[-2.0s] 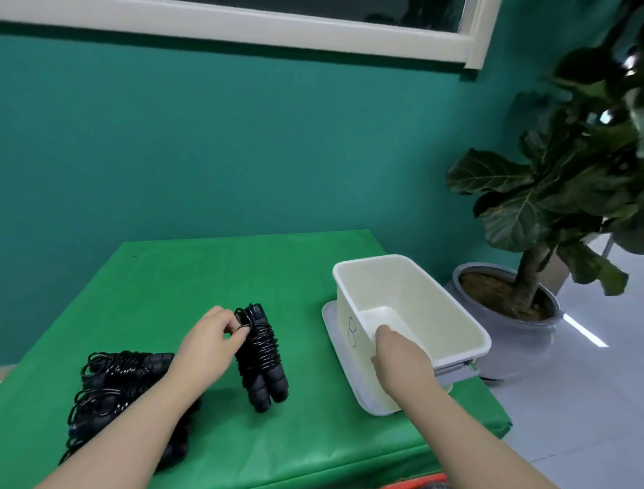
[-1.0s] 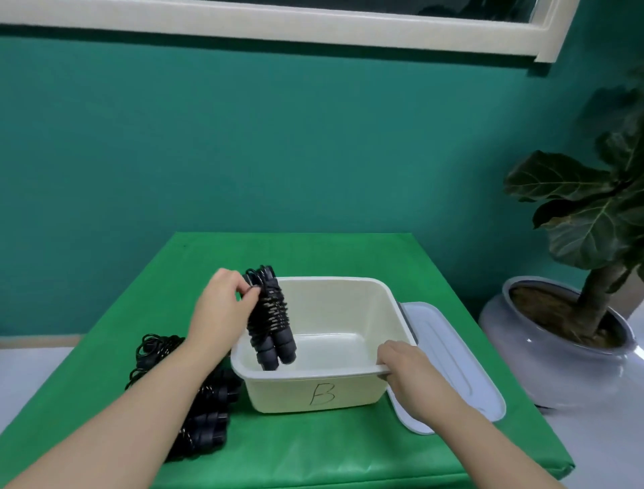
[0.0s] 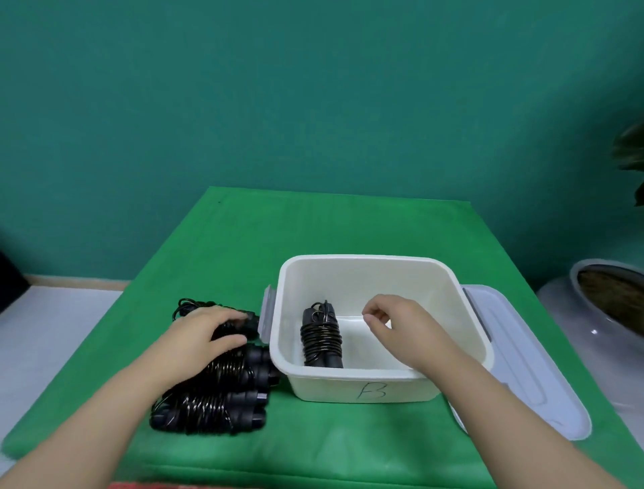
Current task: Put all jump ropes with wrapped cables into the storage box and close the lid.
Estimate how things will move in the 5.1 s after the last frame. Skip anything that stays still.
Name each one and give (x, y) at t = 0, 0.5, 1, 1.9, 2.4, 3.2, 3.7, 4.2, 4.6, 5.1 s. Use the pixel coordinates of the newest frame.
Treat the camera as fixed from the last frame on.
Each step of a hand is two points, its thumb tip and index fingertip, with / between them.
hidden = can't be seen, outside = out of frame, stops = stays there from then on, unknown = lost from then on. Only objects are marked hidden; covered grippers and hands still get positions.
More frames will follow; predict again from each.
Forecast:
black wrapped jump rope: (216, 321) (204, 328) (273, 282) (363, 333) (364, 339) hidden hidden hidden hidden (370, 344)
black wrapped jump rope: (229, 368) (229, 368) (229, 368) (172, 325) (234, 219) (403, 284) (406, 328) (400, 336) stops
black wrapped jump rope: (209, 411) (209, 411) (209, 411) (189, 384) (262, 300) (369, 332) (364, 338) (356, 328) (353, 336) (348, 329)
left hand: (247, 339)/(249, 310) (202, 354)/(218, 285) (194, 330)/(159, 305) (167, 308)/(137, 319) (225, 219)/(179, 207) (398, 299)/(378, 238) (380, 344)/(370, 302) (369, 374)/(364, 342) (354, 333)/(379, 290) (331, 298)/(346, 283)
right hand: (368, 314)/(362, 318) (336, 314)/(328, 312) (294, 311)/(303, 278) (384, 337)/(384, 349) (372, 347)/(384, 359) (392, 303)/(414, 298) (399, 330)/(425, 337) (398, 354)/(384, 336) (403, 353)/(380, 348) (396, 343)/(385, 342)

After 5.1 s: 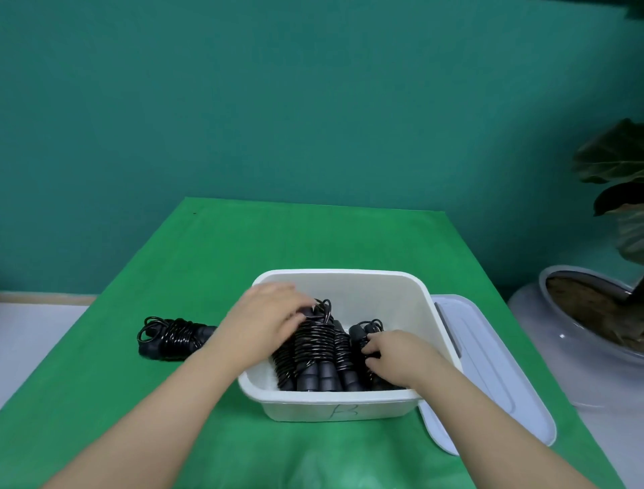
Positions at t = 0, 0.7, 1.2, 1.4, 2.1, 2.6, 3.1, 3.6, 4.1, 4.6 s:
pale lavender box lid: (487, 371) (487, 371) (487, 371) (487, 371) (487, 371) (496, 369) (487, 280) (362, 285) (356, 268) (342, 328)
black wrapped jump rope: (179, 339) (183, 342) (227, 271) (334, 298) (376, 342) (379, 354) (379, 354) (379, 354) (379, 354) hidden
left hand: (303, 314)/(317, 298) (206, 357)/(227, 322) (249, 299)/(270, 251) (326, 339)/(367, 297) (358, 354)/(392, 352) (355, 342)/(380, 337) (335, 307)/(325, 239) (255, 270)/(263, 263) (243, 246)/(212, 232) (273, 321)/(262, 298)
right hand: (369, 357)/(359, 356) (380, 322)/(367, 311) (377, 318)/(368, 295) (407, 322)/(402, 297) (456, 379)/(455, 368) (479, 431)/(476, 437) (547, 381)/(541, 377) (504, 304)/(492, 275) (472, 297)/(495, 243) (433, 329)/(432, 311)

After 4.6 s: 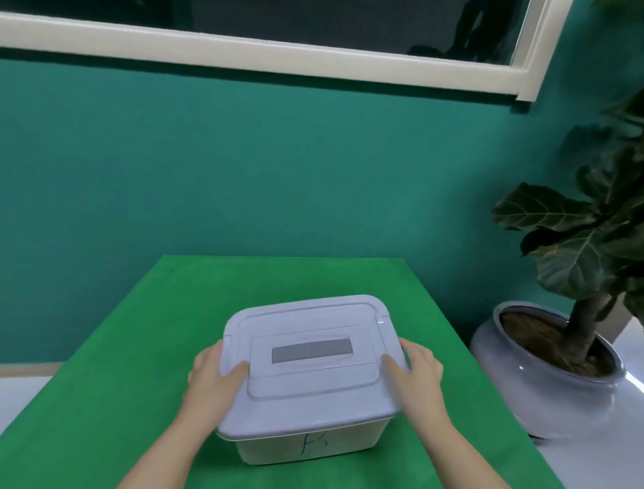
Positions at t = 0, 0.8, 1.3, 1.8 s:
left hand: (248, 361)/(238, 342) (250, 359)/(222, 333) (242, 360)/(199, 342) (256, 350)/(230, 317)
right hand: (387, 358)/(386, 343) (381, 358)/(388, 366) (389, 354)/(390, 364) (375, 360)/(389, 324)

